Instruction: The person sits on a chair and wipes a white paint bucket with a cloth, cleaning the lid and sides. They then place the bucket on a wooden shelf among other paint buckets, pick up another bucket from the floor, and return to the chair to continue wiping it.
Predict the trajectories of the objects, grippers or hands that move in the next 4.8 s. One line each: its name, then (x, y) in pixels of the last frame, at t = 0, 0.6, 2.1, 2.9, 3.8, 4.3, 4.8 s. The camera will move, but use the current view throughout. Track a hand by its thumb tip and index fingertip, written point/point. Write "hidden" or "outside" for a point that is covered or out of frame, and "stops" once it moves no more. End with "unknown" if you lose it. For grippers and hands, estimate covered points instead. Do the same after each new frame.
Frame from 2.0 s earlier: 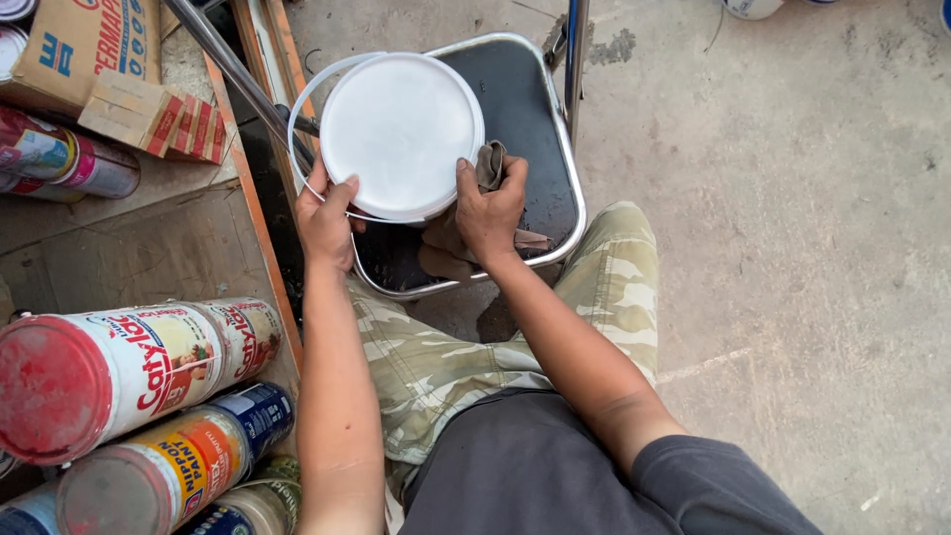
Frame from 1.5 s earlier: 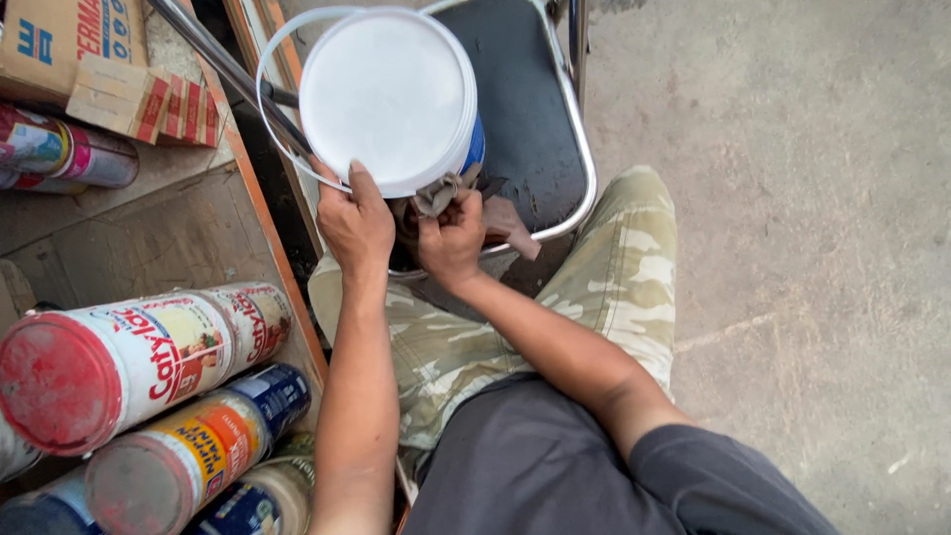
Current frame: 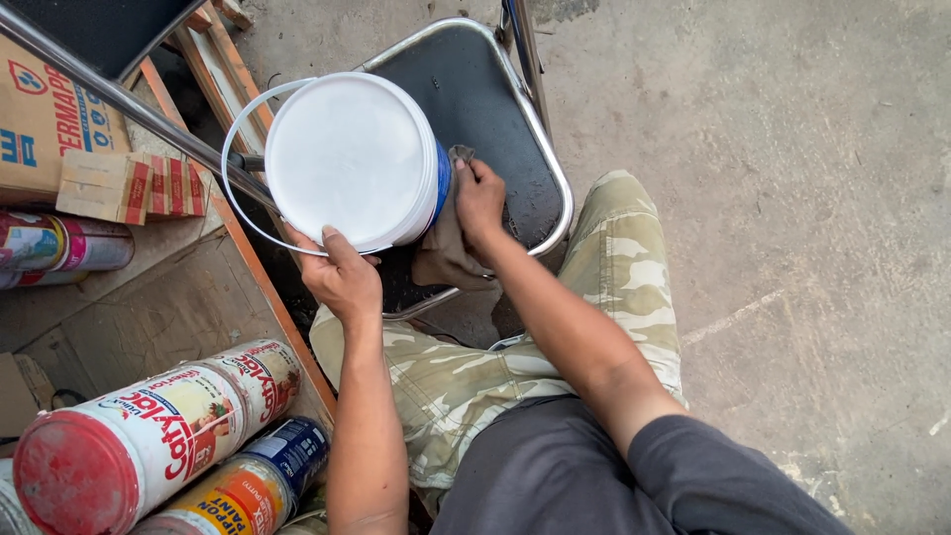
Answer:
white Decolith paint bucket: (355, 162) (350, 159) (360, 169) (357, 172) (354, 170) (353, 184) (351, 180)
brown cloth rag: (450, 238) (451, 160) (429, 255) (460, 213) (428, 237) (443, 269) (427, 241)
left hand: (329, 235)/(293, 222) (315, 229)/(278, 207) (316, 234)/(274, 209) (317, 234)/(275, 208) (312, 228)/(300, 210) (308, 234)/(313, 225) (319, 234)/(297, 223)
right hand: (456, 161)/(455, 153) (420, 75)/(413, 75) (472, 178)/(472, 185) (427, 235)/(431, 207) (398, 270)/(411, 240) (430, 272)/(427, 271) (441, 188)/(431, 165)

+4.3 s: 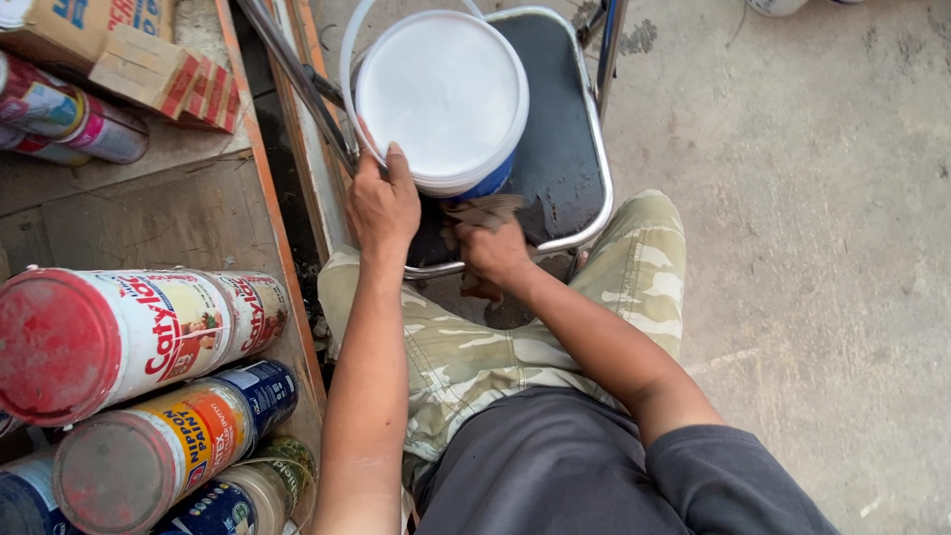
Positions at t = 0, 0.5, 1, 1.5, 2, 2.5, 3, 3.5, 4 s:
brown cloth rag: (481, 226) (495, 179) (551, 45) (515, 147) (466, 215) (490, 210) (450, 197) (530, 177) (516, 194)
left hand: (388, 138)/(386, 137) (397, 142)/(374, 129) (394, 137)/(371, 121) (392, 139)/(394, 164) (389, 132)/(352, 114) (384, 137)/(376, 126) (380, 140)/(361, 106) (387, 108)/(388, 100) (478, 9)/(445, 65)
right hand: (468, 226)/(464, 225) (523, 132)/(523, 106) (425, 21)/(439, 17) (491, 66)/(499, 55) (515, 172)/(517, 160) (529, 157)/(522, 148) (502, 169)/(505, 164) (565, 101)/(567, 96) (541, 131)/(544, 112)

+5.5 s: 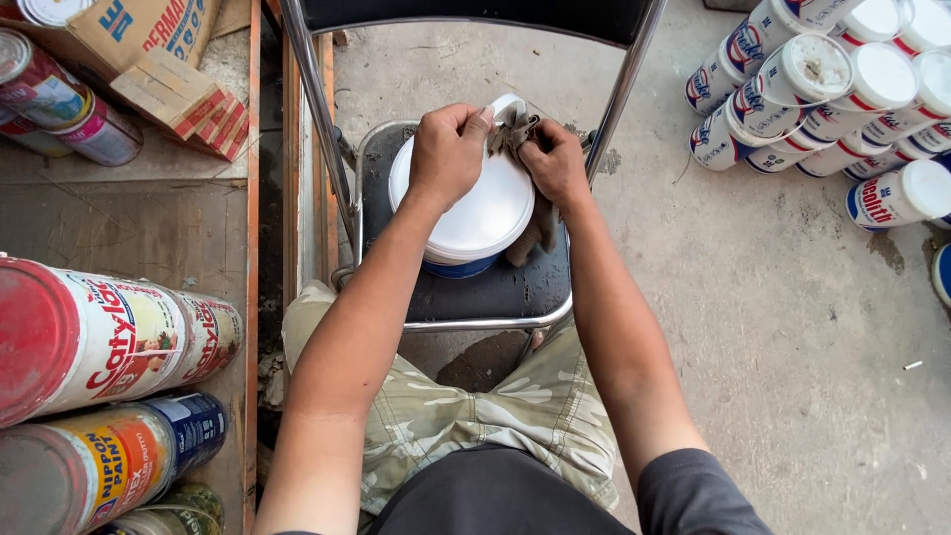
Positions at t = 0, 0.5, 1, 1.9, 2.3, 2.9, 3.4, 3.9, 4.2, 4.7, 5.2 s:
white Decolith paint bucket: (462, 196) (454, 200) (447, 236) (450, 196) (463, 180) (463, 177) (463, 194) (457, 212) (454, 215) (460, 202) (472, 204)
brown cloth rag: (532, 186) (530, 80) (441, 140) (515, 122) (532, 211) (528, 263) (519, 274) stops
left hand: (484, 111)/(494, 132) (412, 143)/(431, 152) (396, 242)/(398, 241) (410, 217)/(409, 218) (412, 227)/(406, 228) (408, 210)/(401, 215) (472, 146)/(463, 151) (431, 125)/(453, 117) (423, 141)/(437, 147) (462, 113)/(418, 140) (432, 174)/(402, 190)
right hand: (522, 143)/(524, 138) (456, 125)/(450, 97) (375, 254)/(380, 243) (488, 111)/(477, 78) (523, 121)/(525, 116) (539, 198)/(538, 207) (510, 221)/(508, 203) (423, 220)/(438, 220) (462, 216)/(492, 224) (495, 204)/(500, 203) (525, 159)/(533, 162)

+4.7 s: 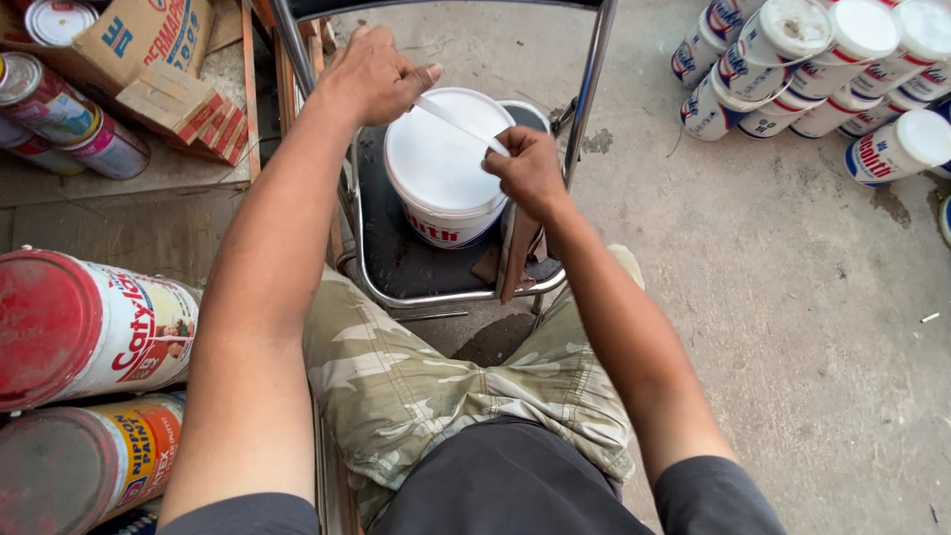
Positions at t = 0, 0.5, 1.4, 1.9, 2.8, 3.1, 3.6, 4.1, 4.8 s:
white Decolith paint bucket: (450, 165) (462, 166) (454, 156) (458, 151) (446, 111) (450, 122) (454, 114) (449, 105) (455, 116)
left hand: (443, 77)/(406, 109) (420, 134)/(394, 156) (406, 101)/(403, 136) (404, 94)/(396, 128) (387, 82)/(390, 112) (401, 113)/(401, 123) (394, 88)/(400, 111) (401, 73)/(396, 115) (409, 95)/(396, 133)
right hand: (483, 165)/(487, 162) (508, 121)/(516, 123) (498, 82)/(514, 104) (507, 84)/(518, 106) (493, 62)/(508, 88) (496, 74)/(504, 92) (493, 66)/(504, 87) (489, 75)/(513, 96) (492, 80)/(515, 106)

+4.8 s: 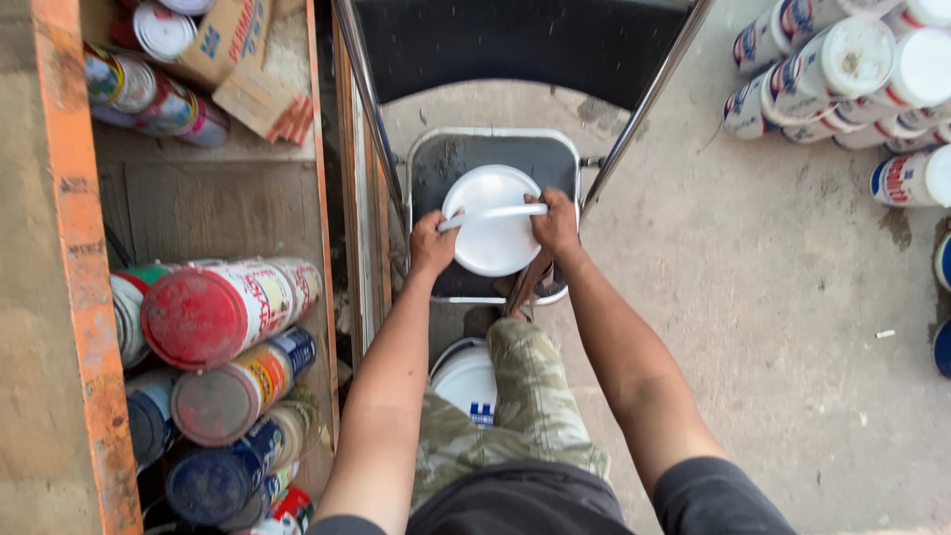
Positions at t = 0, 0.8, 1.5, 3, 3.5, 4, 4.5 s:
white Decolith paint bucket: (493, 220) (494, 221) (494, 222) (494, 233) (442, 261) (292, 490) outside
left hand: (462, 212)/(449, 230) (461, 211)/(452, 232) (459, 215)/(456, 238) (453, 214)/(456, 237) (367, 245)/(370, 274) outside/(112, 518) outside
right hand: (526, 190)/(541, 207) (528, 195)/(541, 213) (525, 202)/(540, 222) (531, 194)/(541, 216) (510, 168)/(525, 209) (335, 272)/(402, 343) (107, 491)/(234, 516)

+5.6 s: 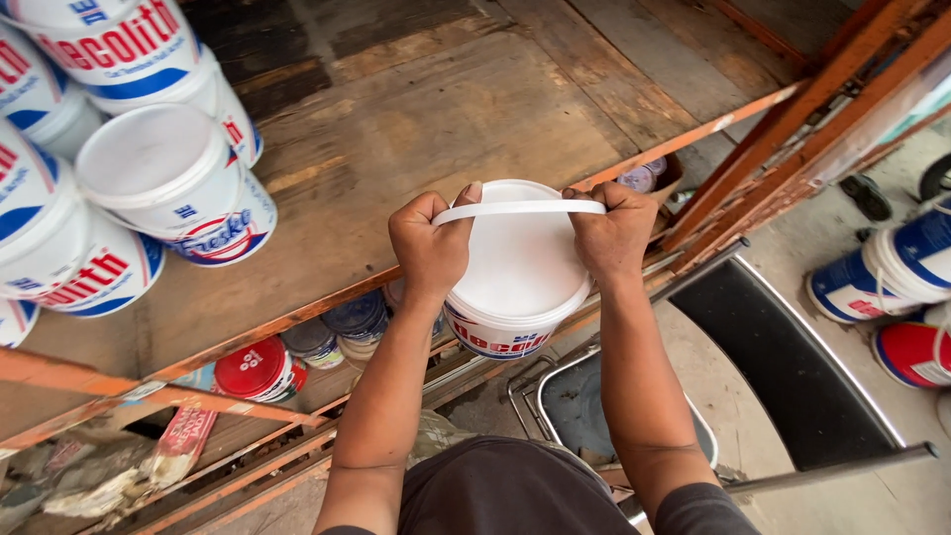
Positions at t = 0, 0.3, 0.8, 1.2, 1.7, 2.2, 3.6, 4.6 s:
white Decolith paint bucket: (513, 267) (461, 264) (365, 240) (313, 214) (296, 189) (308, 197) (316, 202) (306, 184)
left hand: (469, 187)/(453, 229) (407, 183)/(395, 229) (297, 164)/(291, 211) (247, 142)/(239, 182) (230, 124)/(226, 162) (240, 147)/(218, 155) (239, 154)/(248, 170) (230, 161)/(242, 173)
right hand: (571, 190)/(585, 218) (518, 172)/(537, 199) (416, 143)/(437, 171) (354, 123)/(368, 144) (331, 120)/(347, 135) (325, 125)/(334, 116) (357, 141)/(367, 143) (351, 137)/(366, 142)

